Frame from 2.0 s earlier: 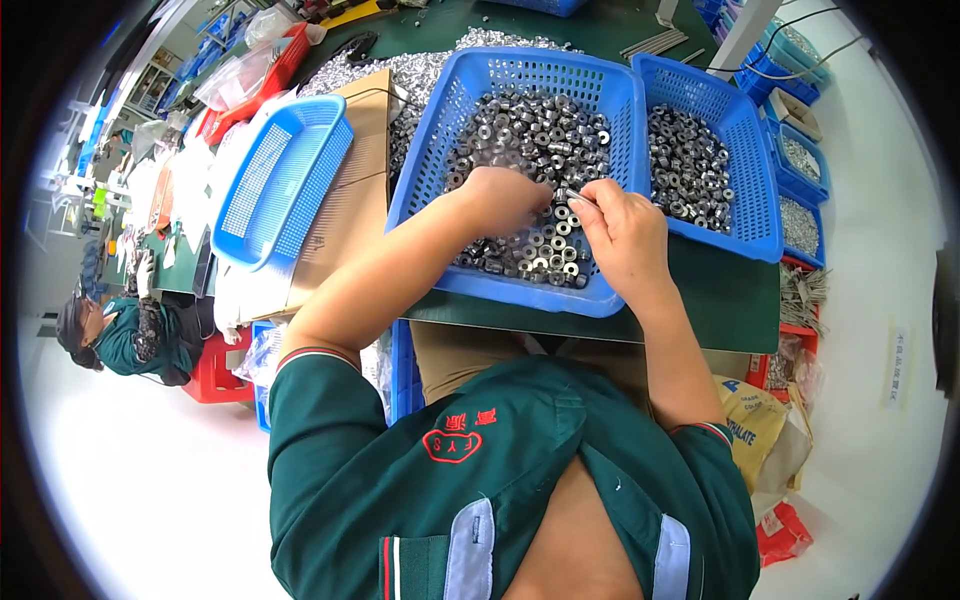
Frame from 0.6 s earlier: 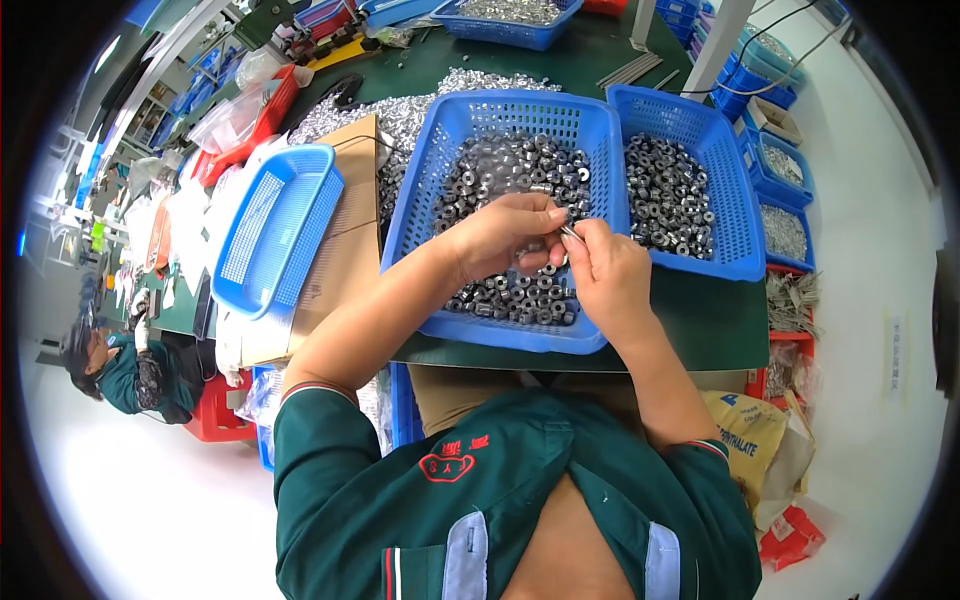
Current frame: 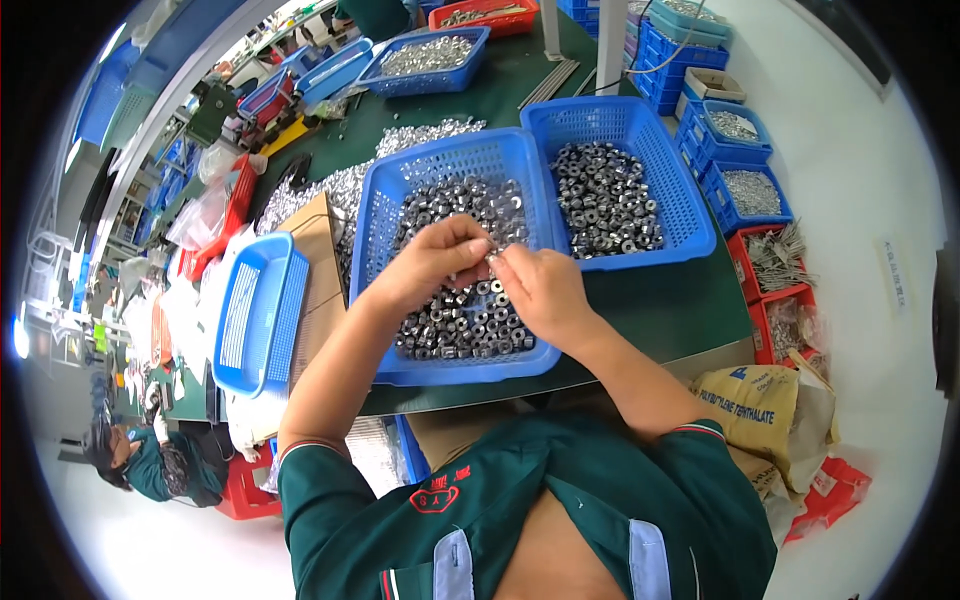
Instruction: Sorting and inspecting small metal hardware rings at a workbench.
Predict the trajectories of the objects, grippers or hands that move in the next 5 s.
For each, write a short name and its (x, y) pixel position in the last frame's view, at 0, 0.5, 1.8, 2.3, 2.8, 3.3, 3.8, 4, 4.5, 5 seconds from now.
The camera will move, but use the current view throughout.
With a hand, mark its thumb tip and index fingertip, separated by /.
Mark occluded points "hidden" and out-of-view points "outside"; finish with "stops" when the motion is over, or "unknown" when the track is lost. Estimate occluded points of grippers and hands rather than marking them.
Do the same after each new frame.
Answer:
small metal pin tool: (492, 258) hidden (501, 281) (512, 252) (508, 257) (504, 262) (499, 267) (495, 270) (493, 271) (497, 261)
handful of metal rings: hidden hidden hidden (503, 247) (503, 261) hidden hidden hidden (483, 268) (485, 264)
left hand: (482, 235)/(484, 244) (578, 218)/(587, 205) (485, 306)/(480, 304) (502, 248)/(498, 250) (506, 257)/(498, 261) (501, 261)/(498, 260) (475, 284)/(481, 270) (471, 293)/(480, 283) (482, 274)/(482, 270) (471, 257)/(493, 253)
right hand: (496, 264)/(517, 275) (481, 291)/(494, 282) (505, 280)/(515, 280) (514, 259)/(520, 261) (514, 266)/(519, 266) (508, 267)/(518, 273) (500, 270)/(515, 276) (497, 272)/(512, 277) (495, 274)/(509, 279) (501, 268)/(507, 268)

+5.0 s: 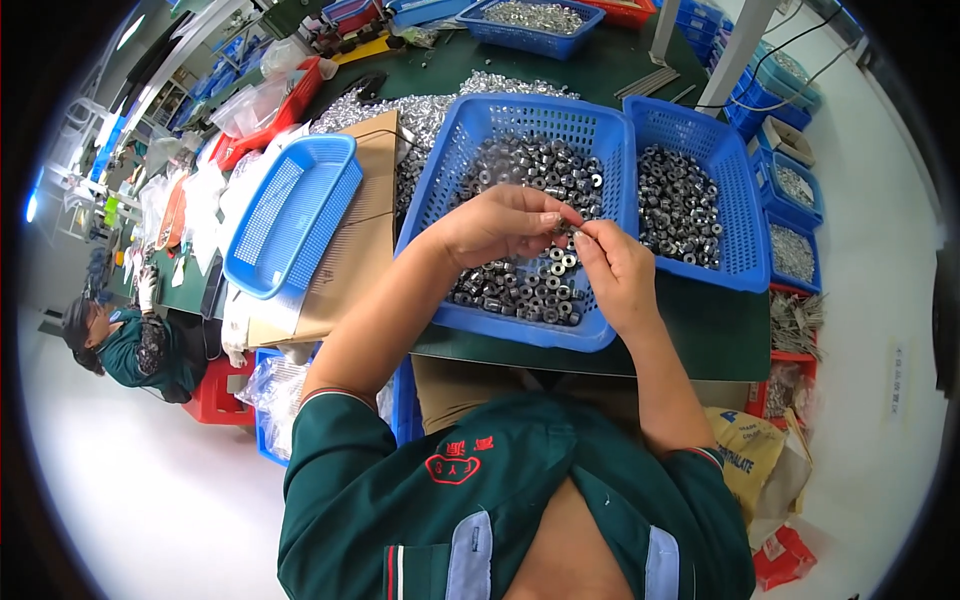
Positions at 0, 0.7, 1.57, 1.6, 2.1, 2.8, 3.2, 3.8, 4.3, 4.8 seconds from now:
handful of metal rings: (564, 228) (571, 235) hidden hidden hidden (545, 234) (571, 232) (567, 234) hidden hidden
left hand: (554, 216)/(574, 220) (572, 228)/(572, 226) (543, 255)/(545, 252) (544, 257)/(547, 254) (542, 256)/(548, 247) (567, 213)/(574, 221) (571, 222)/(576, 228) (571, 221)/(569, 235) (554, 238)/(554, 239) (536, 277)/(532, 270)

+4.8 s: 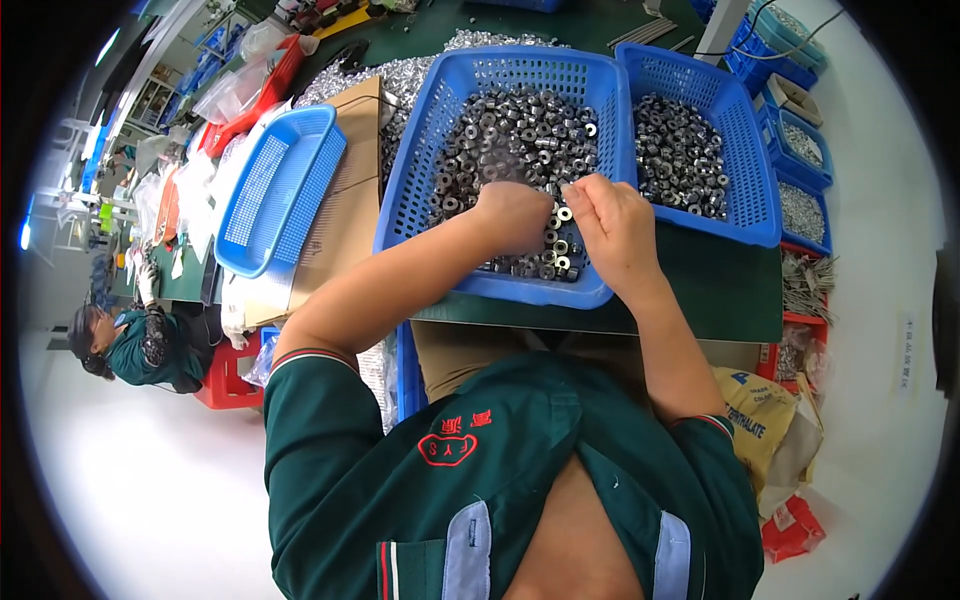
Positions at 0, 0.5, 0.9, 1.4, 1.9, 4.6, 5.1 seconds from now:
handful of metal rings: hidden hidden (543, 189) (537, 197) (518, 143) hidden hidden
left hand: (531, 232)/(527, 225) (540, 160)/(545, 174) (553, 171)/(560, 176) (554, 175)/(555, 188) (559, 118)/(566, 124) (462, 241)/(470, 230) (471, 248)/(477, 230)
right hand: (568, 188)/(580, 203) (570, 188)/(582, 202) (565, 192)/(580, 206) (564, 199)/(578, 205) (549, 196)/(569, 207) unknown

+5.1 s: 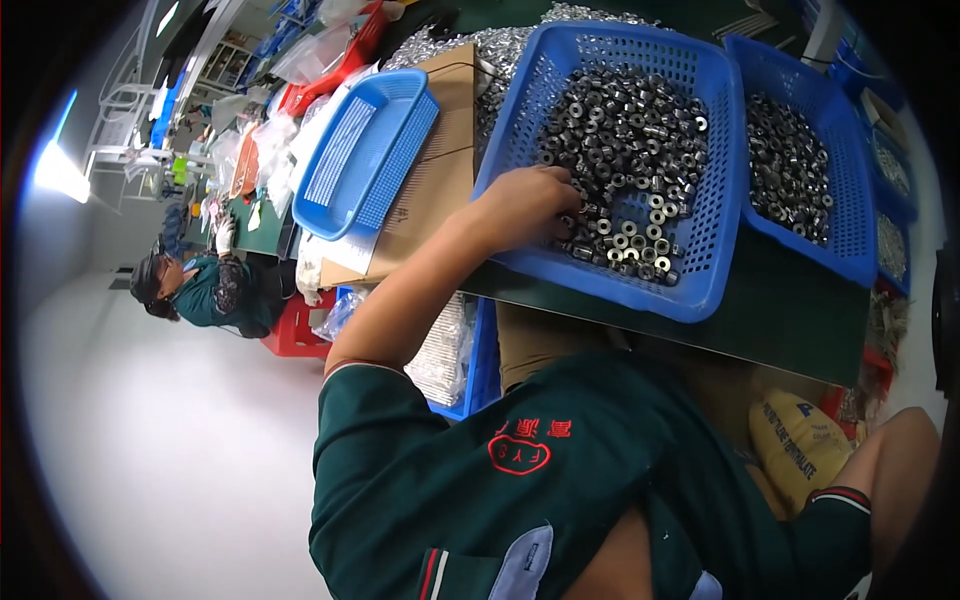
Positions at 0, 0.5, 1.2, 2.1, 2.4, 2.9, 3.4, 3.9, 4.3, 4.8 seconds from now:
small metal pin tool: hidden hidden (658, 158) (658, 163) (667, 156) (667, 161) (677, 161) (667, 159) (656, 177) (653, 177)
handful of metal rings: hidden hidden (644, 149) (651, 161) (657, 158) (656, 157) (655, 156) (654, 156) (650, 170) (648, 169)
left hand: (559, 232)/(566, 213) (604, 213)/(605, 206) (631, 125)/(648, 145) (652, 146)/(647, 154) (653, 148)/(655, 150) (615, 203)/(616, 191) (647, 175)/(634, 170) (642, 135)/(659, 139) (646, 155)/(650, 165) (648, 154)/(641, 170)

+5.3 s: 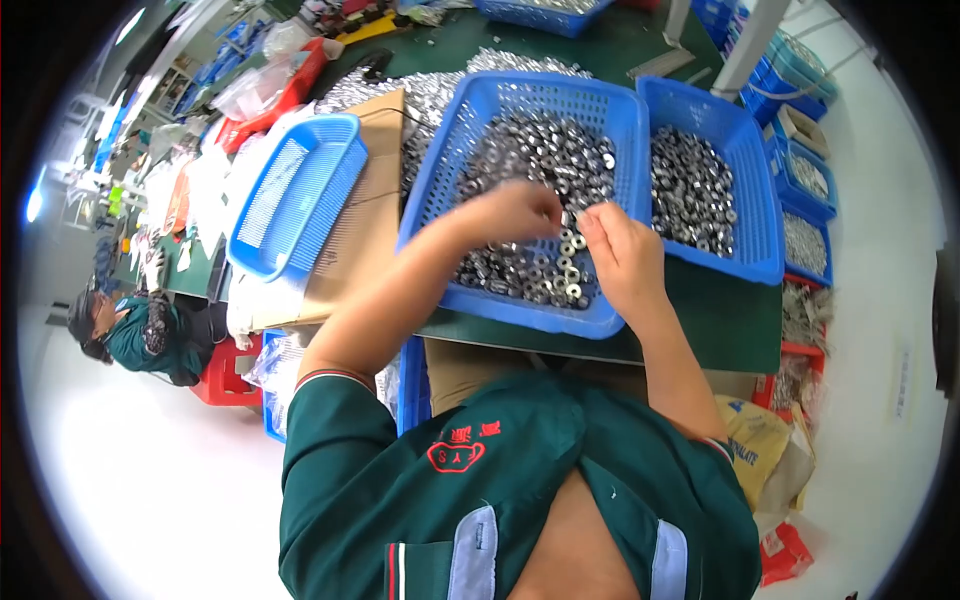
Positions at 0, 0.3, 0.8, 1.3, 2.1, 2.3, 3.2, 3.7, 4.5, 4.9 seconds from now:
left hand: (554, 233)/(555, 225) (542, 269)/(538, 265) (553, 262)/(551, 253) (578, 224)/(570, 225) (589, 212)/(583, 205) (589, 205)/(584, 206) (583, 198)/(577, 205) (700, 208)/(699, 202) (575, 251)/(579, 245) (575, 259)/(580, 249)
right hand: (583, 217)/(591, 226) (590, 227)/(598, 234) (590, 220)/(597, 230) (589, 224)/(595, 231) (589, 225)/(598, 232) (590, 224)/(599, 231) (588, 220)/(600, 230) (562, 239)/(582, 245) (606, 206)/(609, 216) (615, 218)/(616, 226)

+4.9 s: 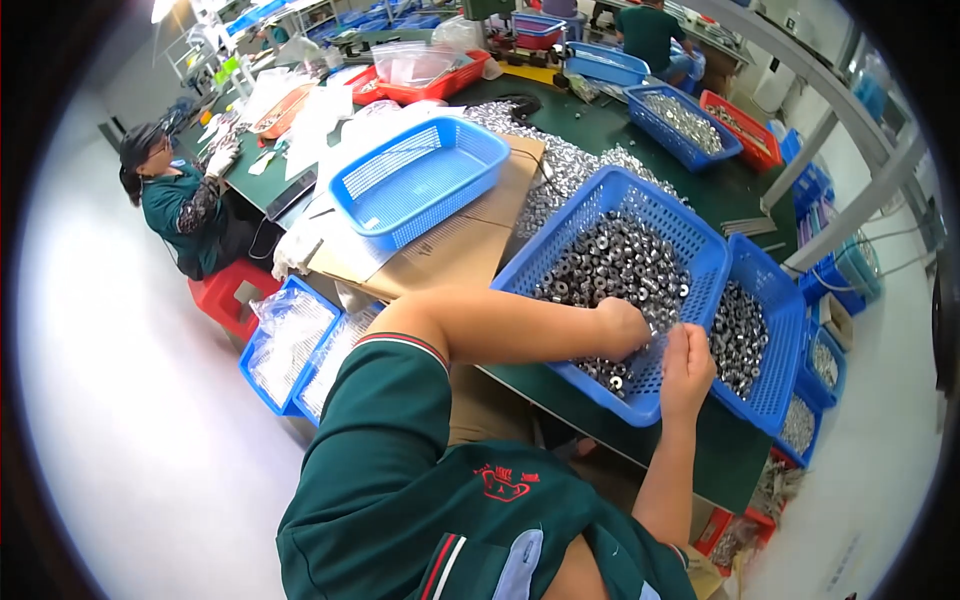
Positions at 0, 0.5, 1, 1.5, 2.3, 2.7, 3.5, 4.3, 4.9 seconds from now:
handful of metal rings: (639, 324) (653, 313) (670, 301) hidden hidden hidden (656, 300) (673, 308) (645, 314)
left hand: (617, 352)/(625, 345) (677, 284)/(668, 285) (679, 294)/(674, 295) (669, 299)/(657, 304) (614, 331)/(626, 335) (615, 335)/(624, 329) (671, 286)/(668, 296) (682, 301)/(678, 304) (633, 316)/(642, 318)
right hand: (676, 329)/(672, 336) (673, 314)/(673, 317) (673, 313)/(674, 316) (662, 317)/(665, 309) (670, 313)/(666, 322) (668, 312)/(667, 321) (666, 315)/(665, 322) (672, 318)/(667, 332) (665, 318)/(668, 324)

